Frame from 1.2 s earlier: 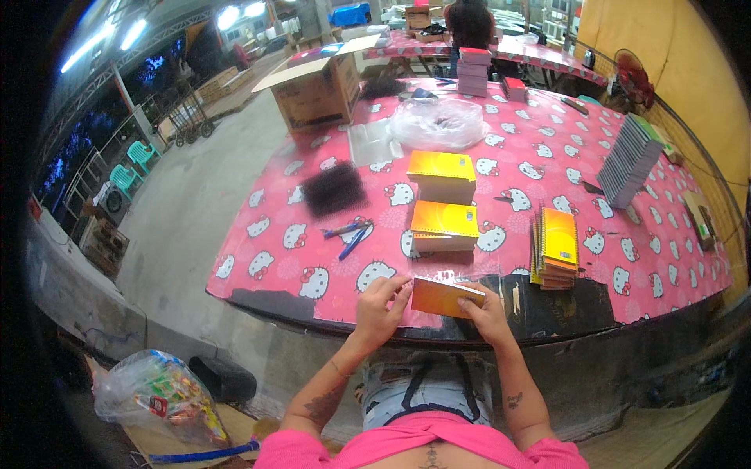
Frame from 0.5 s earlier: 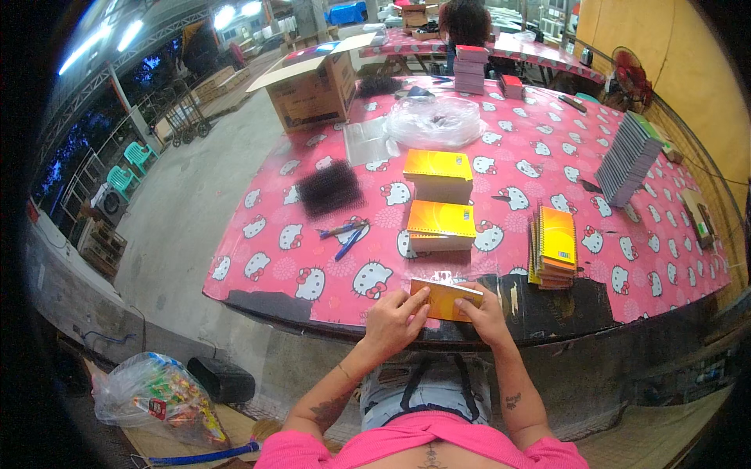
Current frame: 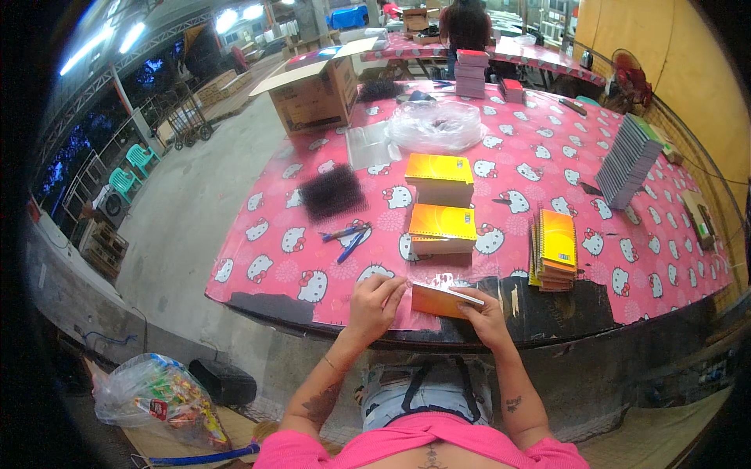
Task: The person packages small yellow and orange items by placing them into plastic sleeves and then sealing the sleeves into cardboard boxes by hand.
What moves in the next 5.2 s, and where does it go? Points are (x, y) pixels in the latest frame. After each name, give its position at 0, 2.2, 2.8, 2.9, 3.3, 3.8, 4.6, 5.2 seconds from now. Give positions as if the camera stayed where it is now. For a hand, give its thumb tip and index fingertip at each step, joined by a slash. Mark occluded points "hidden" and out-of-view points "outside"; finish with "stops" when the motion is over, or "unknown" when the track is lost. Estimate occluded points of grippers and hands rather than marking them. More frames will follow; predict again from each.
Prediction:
yellow-orange notebook: (446, 303) (441, 311) (443, 314) (442, 314) (449, 308) (455, 316) (449, 315) (448, 317)
left hand: (403, 289)/(403, 280) (419, 289)/(414, 285) (421, 295)/(415, 288) (420, 294)/(415, 287) (424, 295)/(421, 286) (429, 301)/(426, 290) (421, 309)/(422, 296) (422, 310)/(423, 298)
right hand: (458, 307)/(452, 291) (456, 314)/(451, 297) (457, 314)/(451, 300) (457, 314)/(450, 301) (467, 312)/(458, 297) (473, 317)/(463, 301) (459, 324)/(451, 309) (458, 323)/(451, 309)

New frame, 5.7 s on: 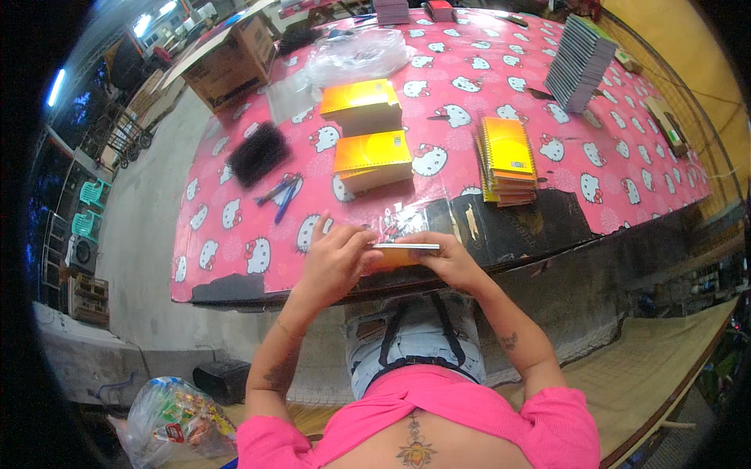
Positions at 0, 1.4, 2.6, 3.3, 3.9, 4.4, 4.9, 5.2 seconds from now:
yellow-orange notebook: (397, 254) (383, 252) (379, 243) (381, 231) (368, 242) (368, 232) (374, 237) (374, 239)
left hand: (373, 252)/(368, 240) (377, 255)/(369, 241) (371, 244)/(363, 217) (403, 256)/(373, 215) (409, 281)/(383, 232) (405, 273)/(386, 230) (385, 238)/(382, 226) (388, 243)/(384, 228)
right hand: (410, 257)/(398, 243) (389, 255)/(380, 243) (388, 248)/(375, 234) (389, 242)/(381, 231) (390, 243)/(381, 230) (390, 238)/(380, 221) (398, 241)/(392, 222) (412, 230)/(406, 225)

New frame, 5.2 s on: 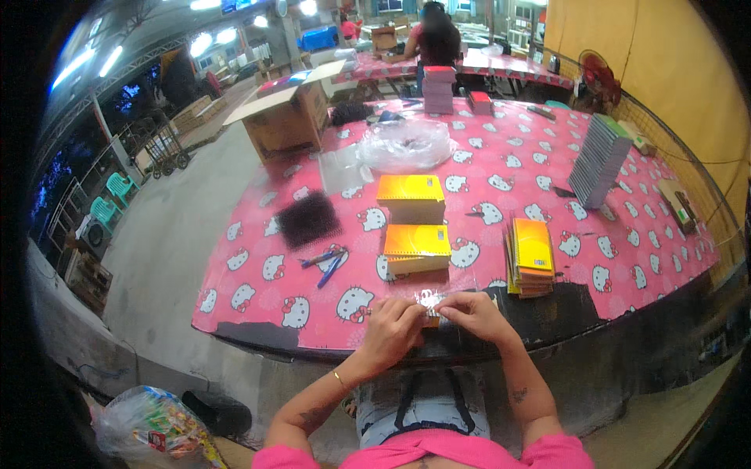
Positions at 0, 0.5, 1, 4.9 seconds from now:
yellow-orange notebook: (411, 317) (420, 322) (443, 299) (534, 247)
black spiral binding coil: (419, 311) (425, 314) hidden (516, 248)
left hand: (422, 321)/(422, 309) (425, 338)/(432, 317) (440, 309)/(441, 297) (408, 299)/(416, 284)
right hand: (444, 313)/(439, 308) (441, 320)/(447, 317) (446, 324)/(459, 293) unknown

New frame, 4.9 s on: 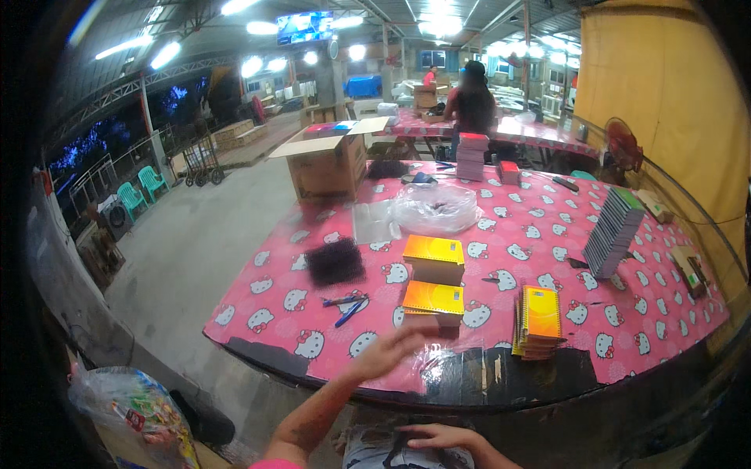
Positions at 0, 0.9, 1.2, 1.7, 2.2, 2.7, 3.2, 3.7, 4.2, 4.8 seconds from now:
yellow-orange notebook: (434, 298) (434, 298) (435, 299) (437, 300) (421, 373) (433, 372) stops
left hand: (418, 346)/(427, 335) (426, 322)/(432, 306) (420, 318)/(430, 305) (425, 320)/(430, 310) (357, 283)/(356, 277) (351, 282)/(349, 272) (416, 374)/(420, 352) stops

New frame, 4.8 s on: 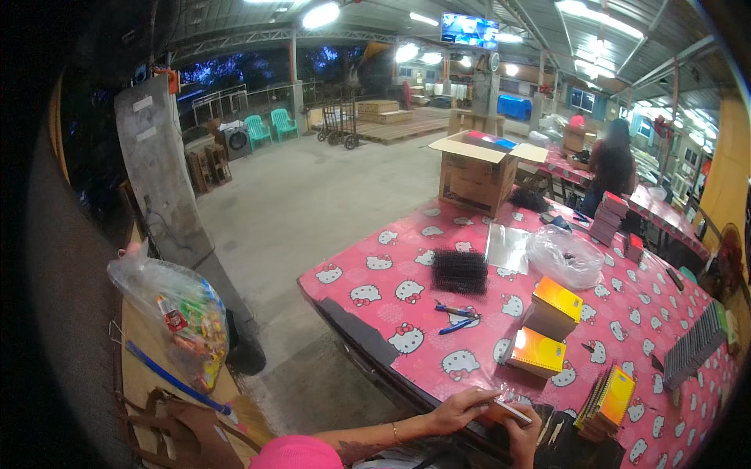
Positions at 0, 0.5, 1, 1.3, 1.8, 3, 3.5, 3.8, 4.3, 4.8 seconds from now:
left hand: (485, 409)/(500, 391) (484, 410)/(496, 391) (485, 411)/(497, 392) (479, 397)/(485, 378) (463, 396)/(465, 388) (469, 392)/(475, 381) (480, 397)/(479, 387) (479, 401)/(478, 387) (487, 398)/(495, 378) (491, 418)/(504, 378)

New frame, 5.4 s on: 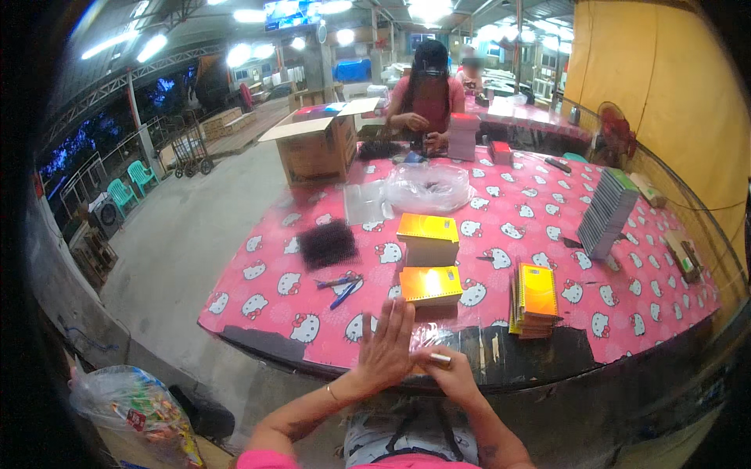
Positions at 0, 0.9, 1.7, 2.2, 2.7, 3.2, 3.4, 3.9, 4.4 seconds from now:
yellow-orange notebook: (417, 358) (416, 360) (418, 362) (414, 359) (414, 356) (416, 356) (418, 355) (436, 356) (535, 289)
left hand: (430, 364)/(412, 321) (436, 381)/(426, 340) (432, 364)/(435, 351) (435, 363)/(436, 349) (432, 360)/(433, 349) (430, 362)/(433, 349) (431, 362)/(434, 348) (431, 355)/(443, 337) (418, 305)/(428, 292)
right hand: (426, 360)/(422, 350) (423, 366)/(422, 348) (438, 363)/(440, 349) (442, 362)/(442, 354) (442, 362)/(442, 350) (446, 356)/(445, 352) (442, 351)/(449, 349) (449, 361)/(445, 345) (504, 322)/(527, 291)

